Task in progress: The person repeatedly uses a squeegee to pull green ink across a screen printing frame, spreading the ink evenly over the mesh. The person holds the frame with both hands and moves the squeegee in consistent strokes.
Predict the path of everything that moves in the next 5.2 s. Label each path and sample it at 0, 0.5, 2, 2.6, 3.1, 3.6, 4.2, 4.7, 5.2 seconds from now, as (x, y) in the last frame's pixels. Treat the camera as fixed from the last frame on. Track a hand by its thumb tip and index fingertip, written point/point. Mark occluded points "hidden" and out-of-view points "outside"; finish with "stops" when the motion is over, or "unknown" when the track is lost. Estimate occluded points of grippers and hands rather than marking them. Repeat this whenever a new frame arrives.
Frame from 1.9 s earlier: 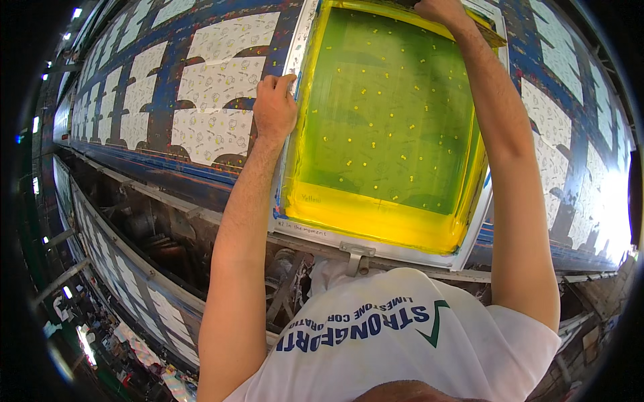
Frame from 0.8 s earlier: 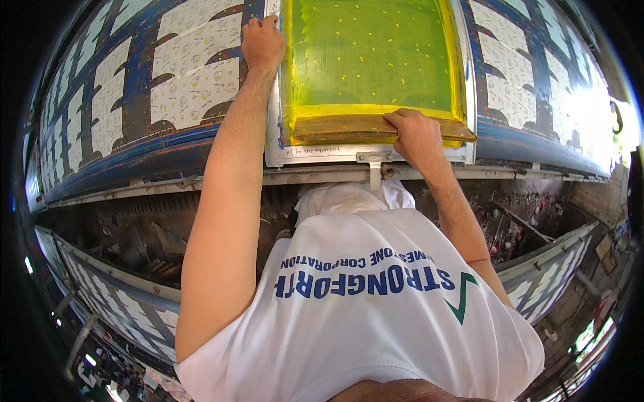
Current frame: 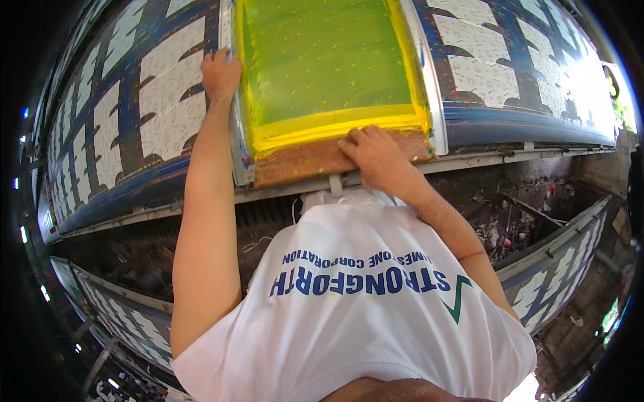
aluminium screen printing frame with green mesh: (328, 58) (331, 56) (426, 35) (472, 52) (475, 55) (480, 55) (464, 60) stops
wooden squeegee: (340, 159) (492, 144) (492, 144) (492, 144) (492, 144) (492, 144) (491, 131) (487, 113) (457, 16)
left hand: (235, 59)/(227, 49) (226, 63)/(218, 55) (313, 26)/(301, 17) (392, 34)/(382, 23) (393, 37)/(384, 27) (400, 34)/(391, 26) (399, 30)/(394, 25) (401, 32)/(398, 24) (394, 36)/(396, 24)
right hand: (366, 166)/(347, 146) (434, 105)/(440, 88) (499, 87)/(502, 71) (524, 103)/(525, 90) (524, 104)/(524, 93) (530, 110)/(533, 96) (511, 141)/(501, 121) (500, 126)/(495, 106) (465, 20)/(462, 17)

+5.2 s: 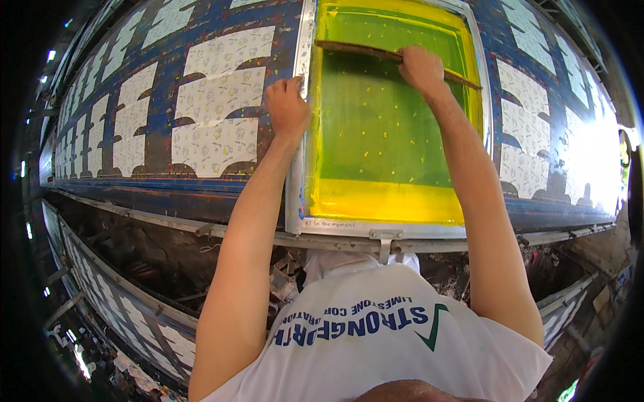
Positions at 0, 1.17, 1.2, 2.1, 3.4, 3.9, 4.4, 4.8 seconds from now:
aluminium screen printing frame with green mesh: (390, 113) (394, 122) (393, 127) (395, 116) (399, 110) (423, 101) (510, 129) (520, 134)
wooden squeegee: (401, 58) (393, 97) (394, 105) (392, 186) (427, 220) stops
left hand: (295, 92)/(299, 77) (295, 84)/(292, 85) (296, 84)/(293, 85) (308, 79)/(298, 82) (295, 89)/(277, 78) (293, 80)/(277, 73) (437, 93)/(423, 79) (457, 103)/(446, 91)
right hand: (405, 65)/(404, 61) (410, 101)/(407, 95) (411, 117)/(408, 110) (408, 218)/(402, 210) (467, 185)/(481, 169) (491, 185)/(506, 167) (542, 189)/(548, 177) (545, 194)/(550, 183)

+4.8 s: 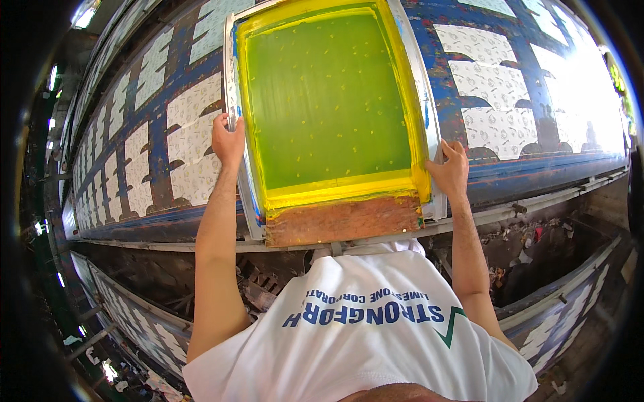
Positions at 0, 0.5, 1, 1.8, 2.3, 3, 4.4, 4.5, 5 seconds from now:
aluminium screen printing frame with green mesh: (328, 105) (336, 106) (339, 123) (334, 112) (331, 111) (332, 110) (337, 116) stops
wooden squeegee: (342, 220) (342, 220) (368, 219) (386, 180) (348, 56) (325, 37) (362, 188) (363, 184) (358, 206)
left hand: (241, 118)/(226, 116) (249, 120)/(240, 114) (251, 118)/(249, 111) (256, 113)/(256, 108) (253, 117)/(251, 113) (249, 122)/(248, 116) (257, 112)/(252, 106) stops
right hand: (431, 161)/(441, 142) (431, 164)/(443, 142) (371, 238)/(354, 214) (363, 198)/(351, 180) (333, 63)/(331, 57) (323, 38)/(318, 33) (360, 196)/(353, 192) (362, 194)/(355, 188) (365, 220)/(351, 203)

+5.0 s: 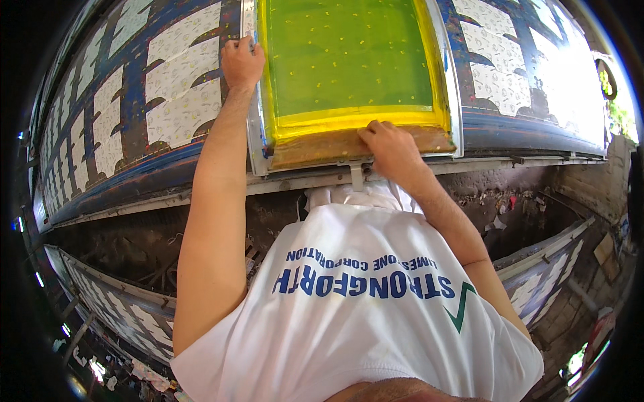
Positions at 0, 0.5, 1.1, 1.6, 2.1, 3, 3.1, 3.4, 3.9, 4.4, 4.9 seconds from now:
aluminium screen printing frame with green mesh: (346, 54) (338, 48) (351, 37) (352, 39) (401, 25) (487, 55) (489, 55) (491, 58) (480, 56) (485, 64) (487, 62)
wooden squeegee: (362, 145) (369, 149) (514, 145) (514, 145) (514, 145) (514, 145) (514, 145) (514, 145) (514, 145) (506, 139) (489, 58)
left hand: (257, 45)/(250, 37) (245, 51)/(240, 43) (245, 53)/(238, 44) (249, 54)/(239, 43) (273, 21)/(257, 11) (415, 37)/(408, 27) (417, 38)/(411, 28) (421, 39)/(414, 29) (424, 38)/(416, 26) (430, 36)/(421, 26) (424, 33)/(423, 28)
right hand: (378, 154)/(363, 136) (401, 152)/(393, 130) (441, 105)/(450, 93) (441, 107)/(456, 91) (485, 98)/(494, 81) (529, 120)/(532, 106) (531, 120)/(534, 108) (533, 121)/(536, 115) (527, 145)/(527, 122) (513, 149)/(507, 128) (497, 67)/(486, 55)

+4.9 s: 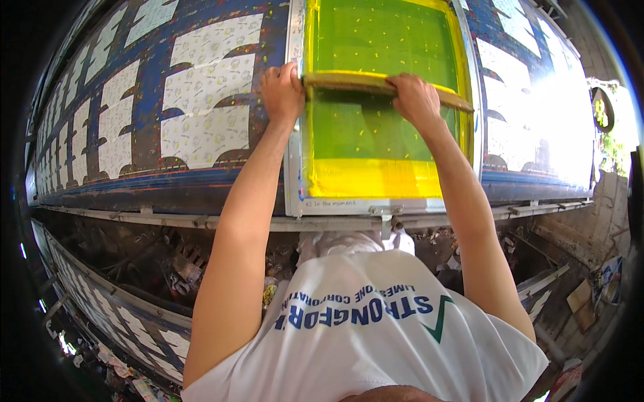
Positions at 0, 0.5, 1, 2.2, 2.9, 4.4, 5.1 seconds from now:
aluminium screen printing frame with green mesh: (386, 92) (380, 89) (379, 90) (386, 89) (378, 85) (496, 98) (503, 116)
wooden squeegee: (388, 86) (379, 3) (380, 2) (398, 185) (350, 189) stops
left hand: (293, 71)/(294, 65) (288, 77)/(289, 68) (285, 83)/(292, 66) (302, 71)/(297, 56) (290, 73)/(287, 59) (413, 67)/(408, 51) (435, 86)/(431, 73)
right hand: (401, 98)/(389, 83) (380, 7)/(380, 4) outside (415, 191)/(401, 176) (441, 205)/(441, 191) (527, 168)/(533, 155) (531, 176)/(537, 164)

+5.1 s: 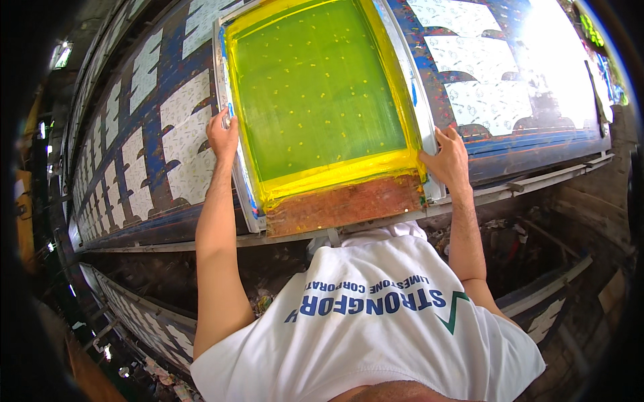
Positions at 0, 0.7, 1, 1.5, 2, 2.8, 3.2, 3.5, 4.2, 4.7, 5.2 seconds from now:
wooden squeegee: (344, 205) (344, 205) (339, 191) (322, 121) (293, 21) (305, 57) (335, 184) (335, 176) (343, 206) stops
left hand: (234, 118)/(226, 110) (238, 114)/(232, 107) (243, 111)/(236, 105) (236, 110)/(236, 105) (234, 121)/(232, 106) (236, 122)/(236, 107) (241, 106)/(237, 97) (248, 106)/(236, 94) (235, 113)/(228, 101) (235, 117)/(227, 105) (233, 118)/(225, 106)
right hand: (424, 153)/(438, 129) (358, 220)/(338, 207) (354, 204)/(330, 184) (335, 128)/(325, 119) (297, 20)/(296, 16) (310, 53)/(305, 50) (349, 182)/(338, 174) (350, 176)/(337, 167) (393, 195)/(392, 179) (424, 138)/(435, 125) (423, 137)/(436, 121)

